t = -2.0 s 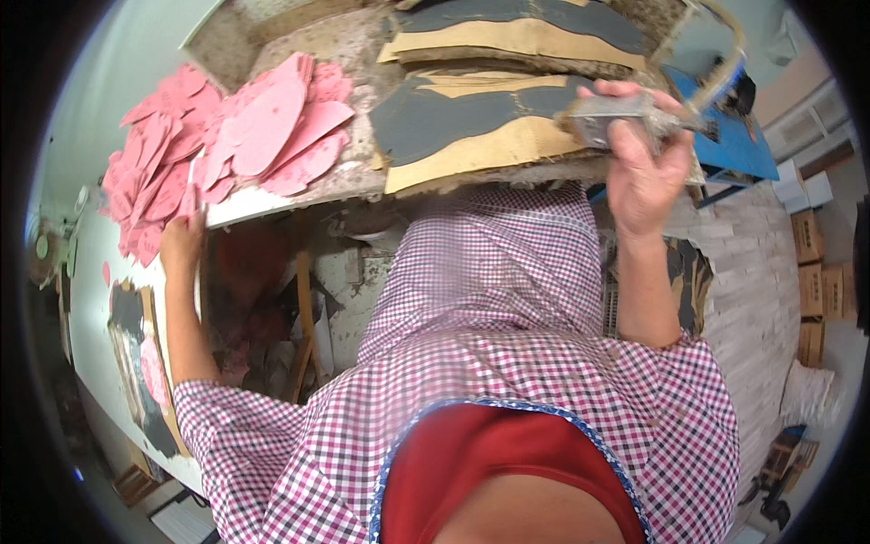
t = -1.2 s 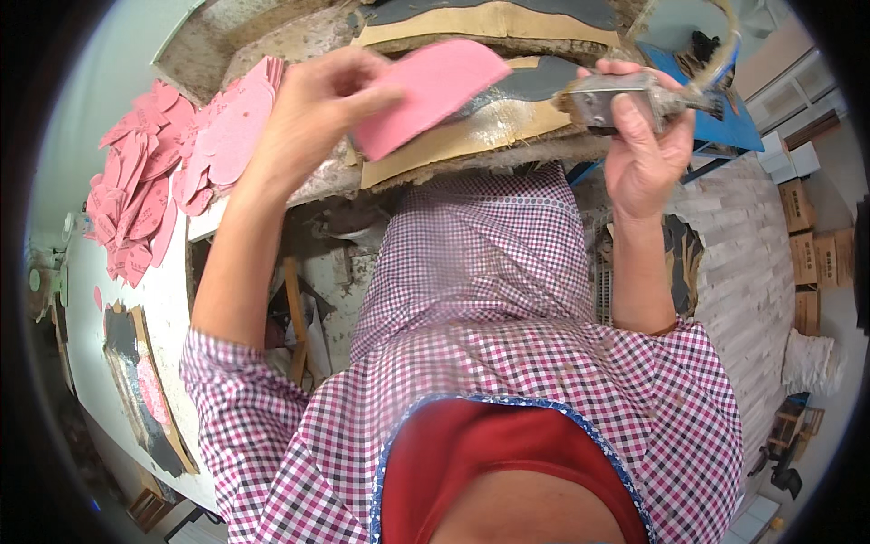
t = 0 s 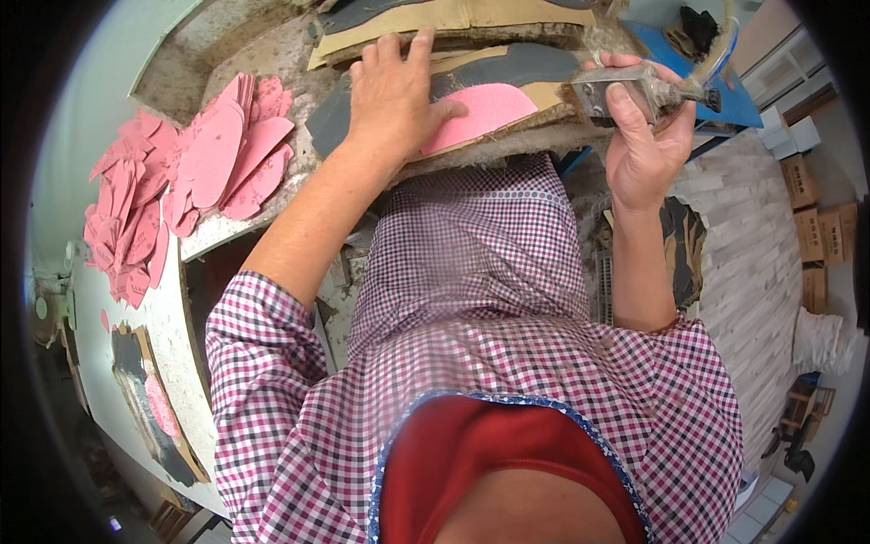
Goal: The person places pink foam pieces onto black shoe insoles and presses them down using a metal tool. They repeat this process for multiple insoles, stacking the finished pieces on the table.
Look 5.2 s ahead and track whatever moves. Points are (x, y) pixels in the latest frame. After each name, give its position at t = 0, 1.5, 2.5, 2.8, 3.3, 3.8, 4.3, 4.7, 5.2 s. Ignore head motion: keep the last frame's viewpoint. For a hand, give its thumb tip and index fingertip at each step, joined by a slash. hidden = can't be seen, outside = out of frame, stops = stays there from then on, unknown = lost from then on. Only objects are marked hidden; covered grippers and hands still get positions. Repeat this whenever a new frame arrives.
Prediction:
metal glue spray gun: (623, 94) (531, 33) (499, 80) (556, 78) (681, 89) (573, 83) (545, 61) (606, 31) (591, 88)
pink half-round foam piece: (478, 114) (458, 143) (442, 149) (458, 142) hidden hidden hidden hidden hidden
black and tan shoe piece: (469, 82) (397, 138) (383, 145) (402, 138) (470, 59) (447, 102) (445, 107) (461, 97) (451, 60)
left hand: (455, 102)/(426, 32) (353, 165)/(338, 124) (346, 160)/(340, 118) (341, 155)/(336, 113) (373, 90)/(430, 73) (360, 157)/(391, 135) (371, 163)/(393, 144) (373, 169)/(398, 151) (357, 110)/(357, 87)
right hand: (614, 89)/(648, 69) (499, 34)/(533, 10) (469, 92)/(517, 43) (537, 82)/(577, 43) (703, 93)/(727, 57) (557, 86)/(591, 53) (529, 63)/(558, 36) (586, 26)/(617, 9) (611, 81)/(623, 58)

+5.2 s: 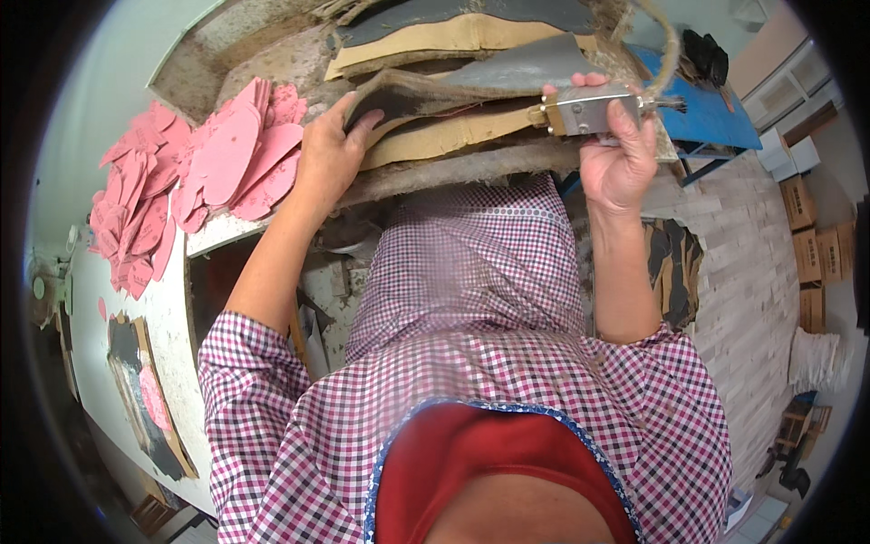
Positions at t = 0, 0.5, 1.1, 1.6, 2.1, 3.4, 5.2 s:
metal glue spray gun: (595, 112) (597, 121) (602, 121) (588, 113) (565, 106) (599, 125) (584, 55)
pink half-round foam piece: hidden (139, 260) (154, 437) (162, 412) stops
black and tan shoe piece: (469, 82) (82, 353) (129, 438) (145, 400) stops
printed pink foam piece: hidden hidden hidden hidden (136, 283) (486, 136) (480, 133)
left hand: (373, 124)/(373, 101) (147, 255)/(140, 236) (155, 353)/(145, 348) (173, 266)/(164, 261) (155, 288)/(151, 276) (468, 122)/(463, 108) (368, 137)/(368, 115)
right hand: (614, 105)/(625, 83) (627, 113)/(601, 96) (630, 111)/(607, 98) (599, 113)/(619, 86) (538, 111)/(570, 80) (625, 117)/(609, 104) (570, 54)/(592, 36)

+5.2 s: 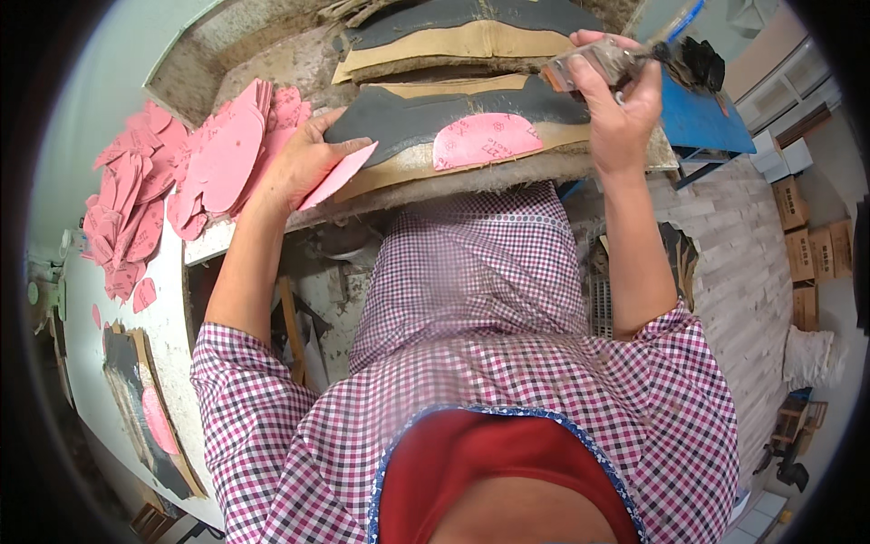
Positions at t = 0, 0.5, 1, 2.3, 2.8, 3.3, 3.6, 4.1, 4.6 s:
metal glue spray gun: (593, 65) (503, 58) (578, 69) (716, 131) (694, 151) (569, 125) (650, 118) (567, 70) (620, 96)
printed pink foam piece: (487, 140) (476, 141) (486, 140) (600, 83) hidden hidden hidden hidden hidden
plain pink foam piece: (340, 174) (356, 187) (359, 192) (457, 55) (379, 199) (378, 220) (377, 222) (381, 224) (370, 207)
black and tan shoe piece: (455, 125) (433, 129) (444, 126) hidden (497, 106) (466, 125) (481, 125) (467, 135) (468, 117)
left hand: (371, 141)/(370, 119) (377, 148)/(372, 124) (375, 150)/(368, 123) outside (396, 136)/(434, 126) (372, 167)/(404, 150) (381, 170)/(402, 158) (379, 177)/(408, 162) (348, 168)/(384, 129)
right hand: (579, 63)/(601, 46) (482, 61)/(513, 34) (566, 64)/(594, 44) (762, 152)/(753, 106) (747, 171)/(728, 117) (555, 128)/(585, 101) (634, 109)/(654, 101) (541, 73)/(570, 48) (650, 95)/(641, 76)

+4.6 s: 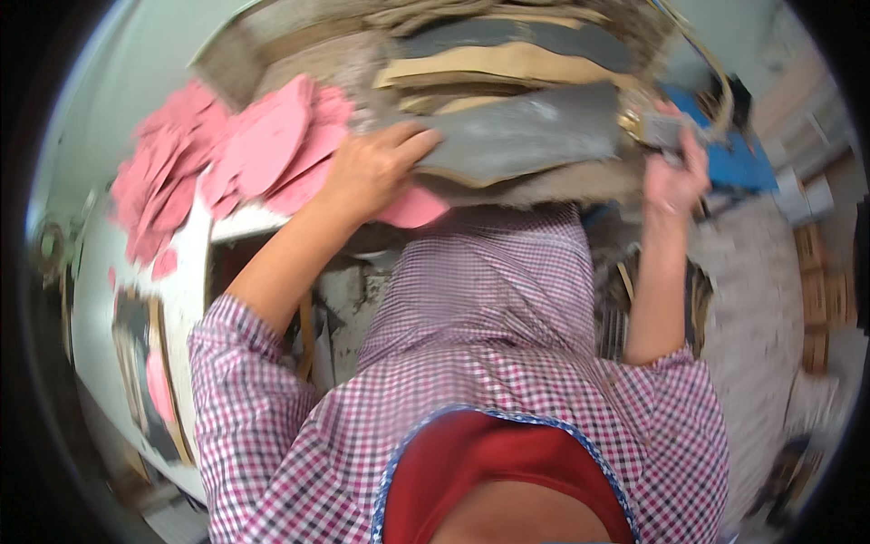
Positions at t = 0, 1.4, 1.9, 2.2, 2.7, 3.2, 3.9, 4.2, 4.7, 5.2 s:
metal glue spray gun: (661, 131) (644, 158) (645, 165) (647, 168) (649, 162) (722, 189) (640, 136) (650, 150) (629, 131) (690, 173)
plain pink foam piece: (411, 207) (284, 125) hidden hidden hidden hidden hidden hidden hidden hidden
black and tan shoe piece: (517, 133) (146, 355) stops
bundle of black and tan shoe pieces: hidden outside outside outside outside (538, 112) (519, 171) stops
black and tan shoe piece: hidden hidden hidden hidden hidden (569, 92) (577, 111) stops
printed pink foam piece: hidden hidden hidden hidden hidden hidden (289, 118) (280, 126) (280, 139) (555, 133)
left hand: (396, 165)/(437, 133) (271, 78)/(264, 67) outside outside outside (496, 122)/(528, 77) (322, 125)/(340, 92) (250, 180)/(268, 128) (257, 134)/(256, 117) (544, 123)/(540, 115)
right hand: (688, 133)/(681, 113) (662, 148)/(660, 139) (663, 157)/(659, 146) (666, 162)/(666, 149) (672, 156)/(665, 145) (741, 191)/(744, 180) (629, 138)/(671, 108) (636, 147)/(666, 125) (628, 129)/(660, 108) (707, 171)/(722, 152)

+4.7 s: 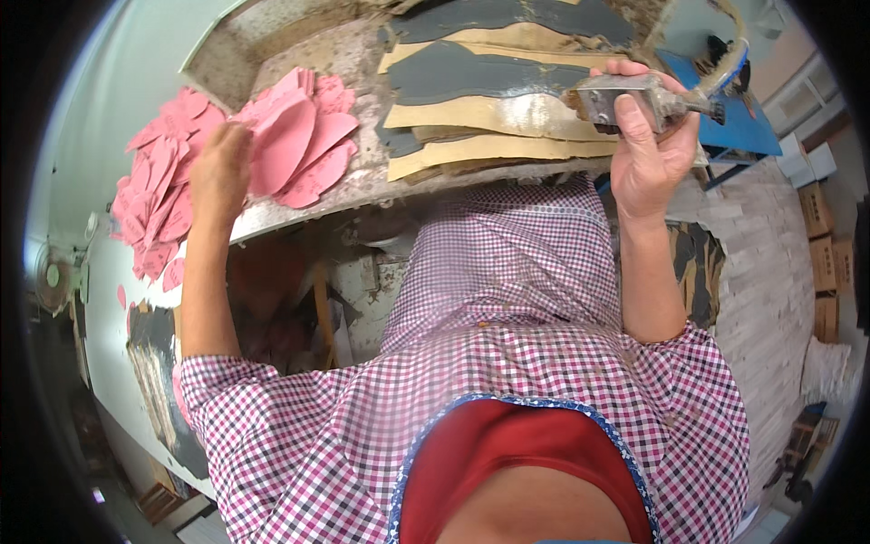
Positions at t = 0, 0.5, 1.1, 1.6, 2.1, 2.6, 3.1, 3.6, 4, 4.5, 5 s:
metal glue spray gun: (625, 101) (689, 139) (673, 144) (668, 148) (682, 150) (648, 121) (639, 115) (673, 70) (562, 26) (661, 81) (643, 92)
black and tan shoe piece: (492, 90) (492, 90) (492, 90) (492, 90) (492, 90) (492, 90) (517, 89) (530, 96) (493, 94) (523, 96) (522, 95)
printed pink foam piece: (276, 143) (552, 108) (553, 112) (550, 114) (553, 117) (553, 113) (547, 115) (560, 119) (537, 120) (559, 124) (559, 125)
left hand: (252, 141)/(249, 125) (539, 98)/(534, 91) (545, 100)/(542, 88) (540, 103)/(535, 96) (531, 99)/(514, 54) (429, 71)/(403, 44) (441, 79)/(425, 66) (438, 96)/(443, 64) (442, 95)/(446, 67) (441, 99)/(448, 70) (451, 99)/(447, 66)
right hand: (625, 99)/(654, 76) (706, 135)/(719, 116) (689, 142)/(703, 123) (686, 144)/(694, 125) (697, 144)/(707, 128) (639, 121)/(664, 100) (628, 117)/(654, 97) (655, 62)/(681, 54) (535, 31)/(568, 6) (650, 78)/(675, 63) (629, 88)/(662, 67)

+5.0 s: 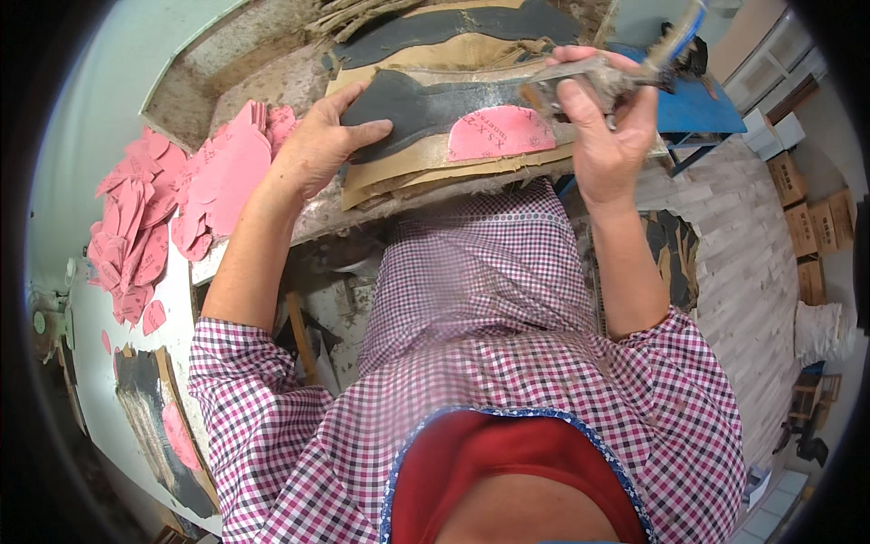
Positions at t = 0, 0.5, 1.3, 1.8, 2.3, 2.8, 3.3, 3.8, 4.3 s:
metal glue spray gun: (582, 87) (703, 121) (655, 87) (559, 47) (584, 104) (593, 116) (592, 122) (588, 124) (591, 139)
black and tan shoe piece: (462, 107) (526, 43) (487, 99) (466, 116) (463, 72) (122, 341) (157, 433) stops
printed pink foam piece: (500, 133) hidden hidden hidden hidden (134, 327) (176, 447) stops
left hand: (389, 122)/(385, 88) (393, 64)/(434, 37) (396, 175)/(412, 162) (402, 181)/(420, 167) (360, 152)/(363, 112) (142, 410)/(134, 402) (166, 476)/(140, 479) (240, 205)/(226, 187) (237, 190)/(229, 171)
right hand: (567, 85)/(601, 58) (737, 138)/(747, 99) (639, 75)/(656, 65) (535, 50)/(567, 21) (611, 100)/(610, 79) (623, 104)/(597, 89) (619, 108)/(595, 93) (610, 122)/(620, 94) (583, 141)/(609, 112)

